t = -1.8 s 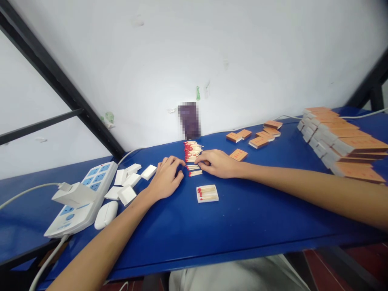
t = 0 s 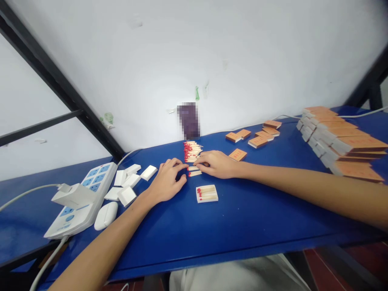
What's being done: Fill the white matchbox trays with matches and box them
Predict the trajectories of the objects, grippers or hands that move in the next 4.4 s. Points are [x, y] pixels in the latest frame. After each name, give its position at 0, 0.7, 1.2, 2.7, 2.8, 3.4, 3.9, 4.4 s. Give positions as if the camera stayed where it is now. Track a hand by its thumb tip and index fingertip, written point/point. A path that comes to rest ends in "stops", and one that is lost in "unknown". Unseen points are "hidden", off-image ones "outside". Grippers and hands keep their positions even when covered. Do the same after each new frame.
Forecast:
small bunch of red-tipped matches: [195, 171] [194, 171] [193, 172] [192, 172] [192, 172] [193, 173] [200, 179] [205, 192]
left hand: [185, 175]/[190, 167] [186, 176]/[190, 168] [192, 178]/[192, 169] [192, 174]/[188, 177] [192, 174]/[188, 177] [192, 176]/[189, 179] [199, 185]/[196, 188] [202, 192]/[200, 192]
right hand: [199, 166]/[196, 169] [199, 169]/[194, 168] [197, 172]/[195, 169] [197, 173]/[200, 172] [197, 173]/[199, 172] [198, 174]/[200, 173] [204, 180]/[210, 184] [214, 192]/[221, 198]

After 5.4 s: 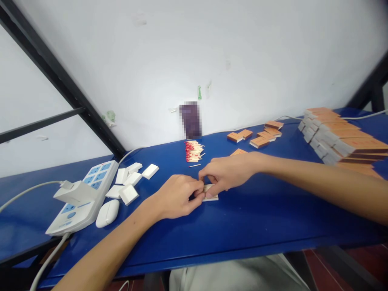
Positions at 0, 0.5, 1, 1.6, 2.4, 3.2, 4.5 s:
white matchbox tray with matches: [210, 194] [207, 191] stops
left hand: [201, 194]/[196, 200] [190, 171]/[186, 178] [188, 171]/[190, 171] [189, 171]/[191, 173] [188, 171]/[190, 168] [189, 173]/[193, 161] [187, 169]/[189, 158]
right hand: [211, 201]/[210, 191] [212, 196]/[213, 185] [216, 195]/[207, 188] [220, 194]/[226, 197] [213, 191]/[204, 182] [210, 157]/[208, 153] [201, 164]/[204, 165]

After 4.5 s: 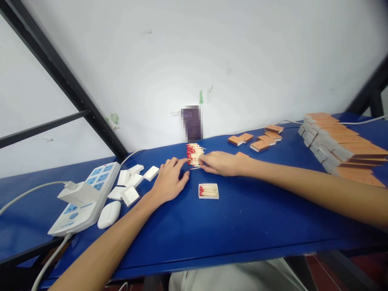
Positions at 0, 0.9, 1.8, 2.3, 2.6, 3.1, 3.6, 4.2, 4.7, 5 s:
left hand: [188, 172]/[190, 161] [188, 172]/[190, 164] [187, 173]/[191, 164] [188, 173]/[190, 169] [184, 171]/[191, 166] [186, 170]/[191, 170] [186, 171]/[190, 171] [188, 170]/[189, 173] [185, 171]/[189, 170] [186, 172]/[189, 173]
right hand: [202, 167]/[205, 167] [204, 167]/[204, 172] [204, 166]/[197, 163] [203, 166]/[195, 166] [207, 168]/[201, 167] [205, 167]/[200, 167] [206, 172]/[201, 170] [201, 171]/[202, 172] stops

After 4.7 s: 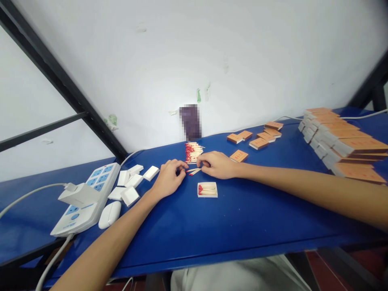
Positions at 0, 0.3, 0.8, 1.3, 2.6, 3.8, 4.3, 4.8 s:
right hand: [205, 168]/[202, 169] [205, 170]/[204, 169] [204, 172]/[205, 172] [206, 169]/[202, 170] [204, 167]/[201, 169] [202, 167]/[193, 161] stops

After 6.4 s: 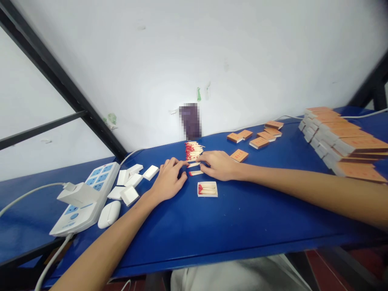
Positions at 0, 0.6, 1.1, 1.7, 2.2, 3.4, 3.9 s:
left hand: [186, 171]/[189, 166] [183, 170]/[186, 165] [185, 167]/[187, 164] [186, 167]/[190, 164] [186, 169]/[190, 168] [193, 173]/[192, 171] [193, 172]/[192, 173]
right hand: [202, 166]/[196, 163] [204, 163]/[204, 165] [204, 165]/[202, 166] [203, 167]/[195, 162] [201, 168]/[197, 169] [200, 172]/[198, 174] [199, 171]/[202, 173]

